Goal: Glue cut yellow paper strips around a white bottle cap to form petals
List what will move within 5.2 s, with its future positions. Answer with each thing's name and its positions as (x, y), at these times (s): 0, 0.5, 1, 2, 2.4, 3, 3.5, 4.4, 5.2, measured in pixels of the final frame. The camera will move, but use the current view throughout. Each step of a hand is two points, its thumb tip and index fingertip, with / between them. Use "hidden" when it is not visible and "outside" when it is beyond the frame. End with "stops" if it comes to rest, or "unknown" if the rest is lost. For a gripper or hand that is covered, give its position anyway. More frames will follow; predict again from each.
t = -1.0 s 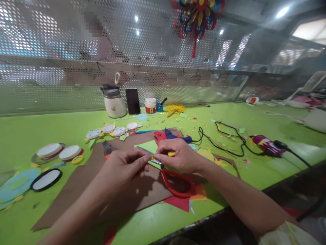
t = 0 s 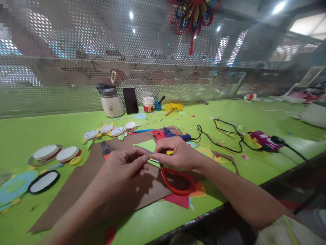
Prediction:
small yellow paper strip: (151, 157) (152, 156) (130, 139) (119, 136) (120, 140) (122, 138) (122, 138) (121, 139) (127, 140)
scissors with red and yellow handles: (168, 173) (168, 173) (164, 168) (165, 167) (166, 167) (166, 169) (167, 170) (167, 169) (166, 164)
left hand: (153, 156)/(151, 163) (155, 156)/(150, 167) (129, 142)/(131, 145) (118, 137)/(125, 140) (121, 138)/(127, 141) (122, 138)/(128, 141) (122, 138)/(128, 142) (121, 138)/(128, 139) (131, 139)/(130, 146)
right hand: (153, 158)/(157, 162) (154, 157)/(157, 161) (169, 171)/(166, 160) (161, 182)/(154, 165) (163, 182)/(157, 169) (162, 183)/(157, 168) (163, 182)/(157, 168) (163, 177)/(157, 164) (171, 166)/(168, 157)

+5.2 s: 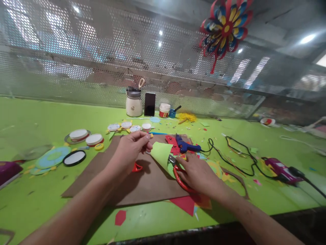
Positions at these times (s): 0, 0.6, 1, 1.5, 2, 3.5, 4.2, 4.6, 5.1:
small yellow paper strip: (151, 135) (166, 148) (165, 144) (165, 145) (164, 147) (163, 149) (164, 151) (159, 142) (151, 152)
left hand: (155, 135)/(153, 142) (169, 149)/(167, 159) (169, 149)/(169, 152) (167, 147)/(165, 153) (169, 150)/(166, 154) (170, 153)/(167, 160) (167, 154)/(167, 160) (163, 147)/(163, 154) (167, 162)/(170, 168)
right hand: (181, 170)/(178, 161) (167, 147)/(167, 151) (170, 144)/(171, 148) (171, 143)/(170, 147) (168, 149)/(169, 154) (163, 149)/(166, 153) (161, 150)/(166, 152) (162, 131)/(164, 135) (146, 123)/(148, 124)

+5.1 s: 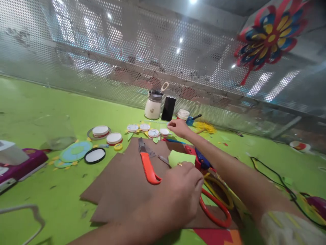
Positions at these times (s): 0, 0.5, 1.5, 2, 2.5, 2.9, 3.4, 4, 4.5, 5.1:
small yellow paper strip: (180, 164) (189, 174) (193, 180) (191, 177) (188, 175) (190, 176) (187, 172) (194, 164) (195, 163) (152, 117)
white disc with drawing: (153, 133) (153, 133) (153, 133) (155, 132) (157, 128) (169, 136) stops
white bottle cap with red rim: hidden hidden hidden hidden (152, 136) (152, 136) (152, 136) (152, 136) (155, 135) (168, 146)
green paper animal cutout: (156, 140) (156, 140) (156, 140) (156, 140) (156, 140) (156, 140) (156, 140) (158, 137) (159, 138) (174, 149)
left hand: (201, 181)/(203, 189) (203, 199)/(205, 202) (207, 206)/(207, 209) (205, 203)/(206, 205) (205, 197)/(205, 201) (207, 201)/(206, 203) (202, 194)/(202, 198) (192, 170)/(193, 177) (192, 168)/(194, 176) (159, 124)/(154, 124)
right hand: (167, 127)/(168, 128) (159, 128)/(160, 126) (152, 137)/(153, 125) (153, 136)/(152, 126) (156, 131)/(156, 123) (167, 138)/(167, 130) (167, 137)/(167, 130) (160, 131)/(161, 130) (158, 131)/(159, 128) (173, 139)/(170, 129)

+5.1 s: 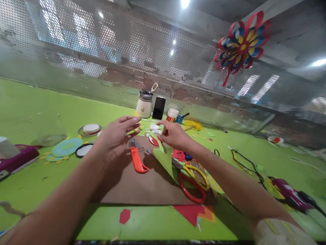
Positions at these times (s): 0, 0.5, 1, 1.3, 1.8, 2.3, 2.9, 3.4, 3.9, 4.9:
small yellow paper strip: (137, 114) (175, 144) (177, 150) (176, 157) (175, 160) (178, 155) (171, 157) (174, 155) (172, 161) (181, 148)
white bottle cap with red rim: (154, 141) (170, 158) (178, 159) (175, 166) (170, 166) (168, 161) (167, 163) (168, 162) (173, 173) (168, 169)
green paper animal cutout: (158, 142) (192, 170) (194, 170) (184, 173) (180, 173) (176, 163) (177, 164) (179, 164) (183, 178) (195, 166)
left hand: (143, 120)/(139, 121) (179, 151)/(176, 153) (181, 156)/(178, 159) (179, 162)/(175, 166) (174, 166)/(176, 165) (171, 161)/(167, 150) (173, 162)/(172, 148) (176, 161)/(175, 150) (177, 174)/(179, 154) (177, 160)/(177, 157)
right hand: (158, 135)/(156, 126) (180, 151)/(174, 135) (183, 150)/(177, 143) (178, 156)/(175, 155) (177, 158)/(178, 160) (181, 153)/(182, 155) (174, 157)/(175, 159) (177, 155)/(177, 156) (173, 162)/(174, 165) (185, 148)/(186, 148)

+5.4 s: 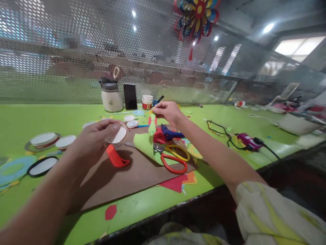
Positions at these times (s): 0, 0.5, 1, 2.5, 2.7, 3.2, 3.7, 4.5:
small yellow paper strip: (151, 112) (130, 123) (121, 129) (131, 132) (130, 134) (131, 126) (114, 131) (87, 116)
orange utility knife: (114, 156) (114, 156) (114, 156) (114, 156) (114, 156) (114, 156) (114, 156) (101, 152)
white disc with drawing: (132, 124) (132, 124) hidden (128, 134) (126, 135) stops
white bottle cap with red rim: (118, 133) (103, 128) (124, 149) (120, 147) (115, 143) (108, 136) (101, 134) (88, 130)
green paper animal cutout: (152, 125) (133, 133) (127, 133) hidden hidden hidden hidden hidden
left hand: (123, 125)/(124, 125) (111, 124)/(112, 124) (126, 143)/(130, 144) (122, 141)/(127, 141) (120, 136)/(123, 138) (115, 132)/(117, 129) unknown
right hand: (151, 111)/(154, 111) (129, 119)/(129, 120) (120, 125)/(123, 126) (128, 130)/(129, 129) (126, 131)/(129, 132) (132, 125)/(133, 125) (114, 131)/(118, 129) (104, 162)/(101, 150)

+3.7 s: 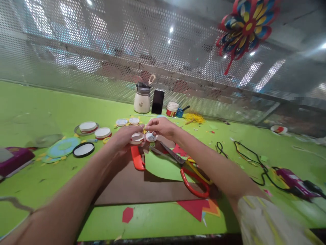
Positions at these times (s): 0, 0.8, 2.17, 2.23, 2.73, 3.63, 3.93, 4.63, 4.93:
small yellow paper strip: (144, 131) (128, 113) (155, 133) (158, 134) (170, 145) (171, 146) (173, 145) (171, 145) (171, 146)
orange utility knife: (137, 157) (130, 148) (163, 137) (164, 138) (161, 135) stops
white bottle cap with red rim: (134, 132) (126, 126) (150, 144) (151, 146) (161, 155) (164, 156) (162, 154) (164, 157) (163, 157)
right hand: (144, 130)/(148, 130) (130, 157)/(129, 146) (164, 130)/(162, 129) (165, 131)/(163, 132) (170, 143)/(171, 145) (173, 144)/(173, 146) (175, 143)/(174, 146) (172, 145)/(171, 147) (171, 145)/(171, 147)

